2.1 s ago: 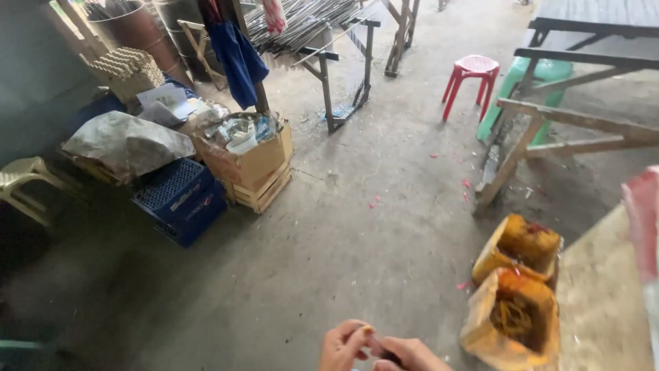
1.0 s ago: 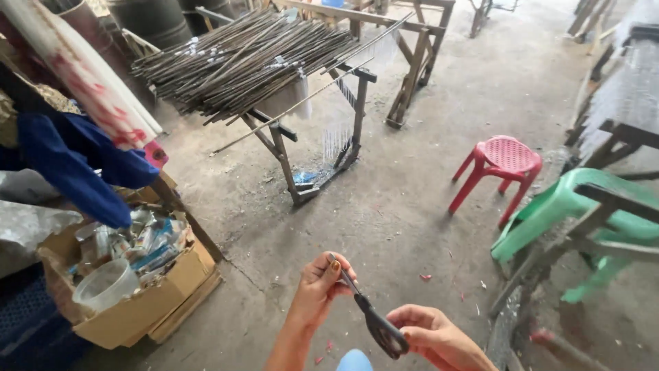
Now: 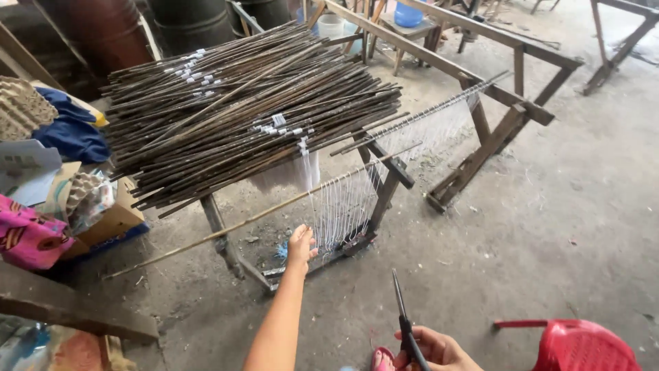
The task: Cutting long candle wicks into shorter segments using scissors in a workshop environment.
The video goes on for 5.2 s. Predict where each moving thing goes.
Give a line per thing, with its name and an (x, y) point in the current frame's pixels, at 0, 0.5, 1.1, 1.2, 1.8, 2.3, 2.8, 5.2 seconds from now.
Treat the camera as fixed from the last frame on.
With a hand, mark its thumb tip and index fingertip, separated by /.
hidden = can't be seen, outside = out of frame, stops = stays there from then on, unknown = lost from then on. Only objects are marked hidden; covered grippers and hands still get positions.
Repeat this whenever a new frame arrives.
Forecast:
black-handled scissors: (405, 325) (404, 250) (403, 194) (405, 191) (391, 147) (380, 164) (377, 166) hidden
bundle of long white wicks: (340, 209) (337, 219) (349, 224) (353, 223) (355, 223) (367, 220) (348, 210) outside
long light bamboo stick: (270, 210) (270, 210) (270, 210) (270, 210) (319, 209) (297, 212) (294, 224) hidden
left hand: (310, 230)/(306, 226) (308, 213)/(301, 213) (346, 202)/(343, 205) (353, 199)/(349, 202) (359, 190)/(359, 191) (382, 177)/(381, 181) (353, 135)/(358, 145) unknown

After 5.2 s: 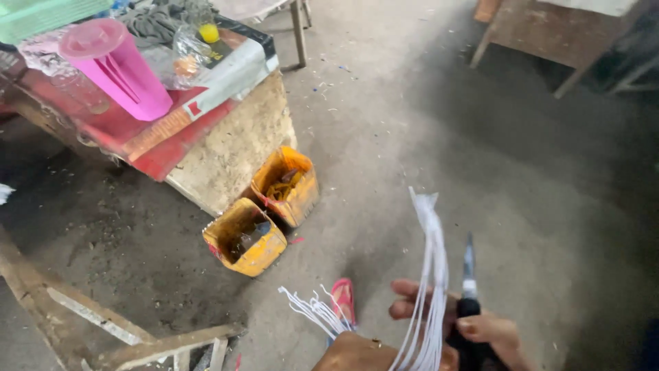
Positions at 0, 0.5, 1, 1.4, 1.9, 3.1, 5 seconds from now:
black-handled scissors: (468, 304) (434, 66) outside outside outside outside outside
bundle of long white wicks: (424, 319) (421, 77) outside outside outside outside hidden
left hand: (420, 352)/(413, 357) (381, 127)/(386, 134) (411, 45)/(412, 50) outside outside outside unknown
right hand: (472, 266)/(429, 262) (414, 62)/(407, 82) outside outside outside outside outside

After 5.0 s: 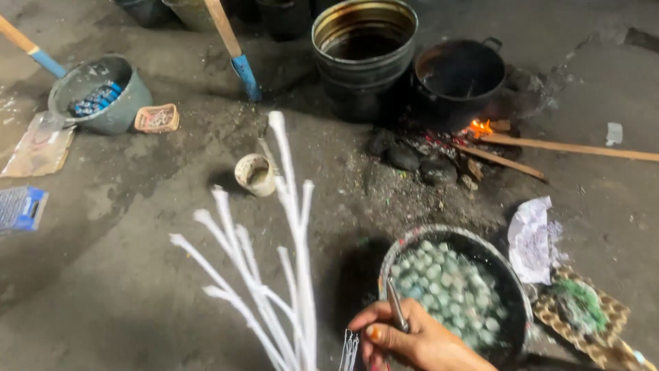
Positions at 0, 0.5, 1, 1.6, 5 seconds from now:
black-handled scissors: (398, 312) (281, 142) (305, 58) outside hidden
right hand: (367, 332)/(352, 332) (261, 146)/(256, 153) (291, 57)/(287, 64) outside unknown

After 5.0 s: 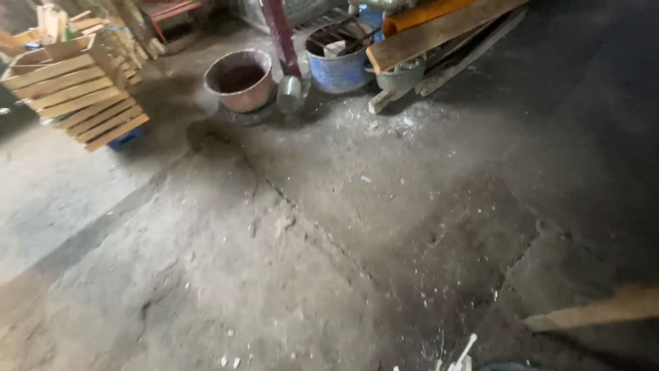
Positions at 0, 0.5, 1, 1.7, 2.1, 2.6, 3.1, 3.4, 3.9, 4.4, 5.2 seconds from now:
black-handled scissors: hidden (343, 112) (380, 56) outside outside outside outside outside outside outside outside
bundle of long white wicks: hidden (321, 112) (375, 62) outside outside outside outside outside outside outside outside

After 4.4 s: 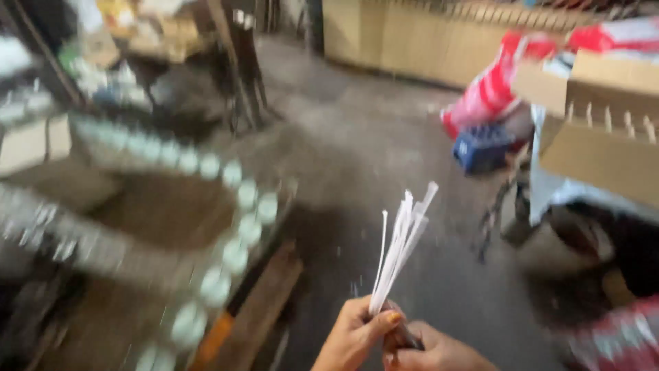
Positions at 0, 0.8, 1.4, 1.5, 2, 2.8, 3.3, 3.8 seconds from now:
black-handled scissors: (408, 336) (378, 98) (285, 19) (270, 18) (227, 26) (129, 9) (91, 9) (61, 10)
bundle of long white wicks: (386, 278) (353, 69) (288, 44) (273, 42) (199, 31) (114, 12) (75, 11) (46, 7)
left hand: (400, 314)/(398, 328) (363, 70)/(366, 77) (287, 45)/(286, 59) (274, 42)/(272, 55) (201, 32)/(206, 39) (116, 14)/(116, 15) (77, 10)/(80, 12) (45, 6)/(52, 10)
right hand: (388, 358)/(395, 366) (389, 109)/(374, 113) (288, 39)/(283, 34) (273, 35)/(268, 32) (241, 37)/(225, 28) (141, 13)/(134, 14) (102, 9)/(100, 12) (73, 9)/(69, 11)

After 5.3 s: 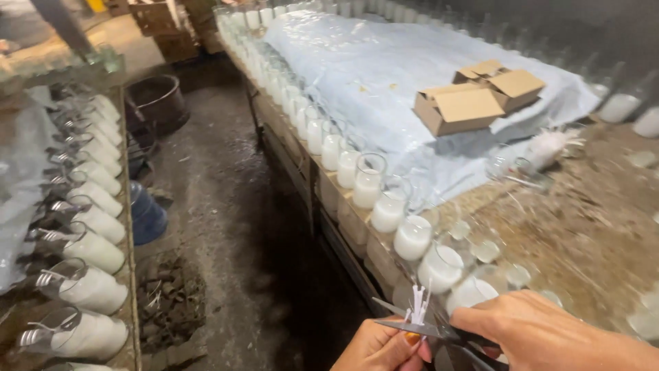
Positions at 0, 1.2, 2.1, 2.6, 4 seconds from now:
black-handled scissors: (445, 333) (226, 128) (162, 47) (129, 58) hidden
bundle of long white wicks: (415, 322) (190, 111) (148, 40) (109, 50) (99, 49)
left hand: (420, 334)/(427, 360) (194, 108)/(202, 122) (147, 37)/(155, 47) (111, 43)/(121, 49) (86, 40)/(64, 47)
right hand: outside/(482, 348) (240, 131)/(244, 121) (166, 54)/(177, 42) (135, 66)/(131, 67) (77, 40)/(82, 40)

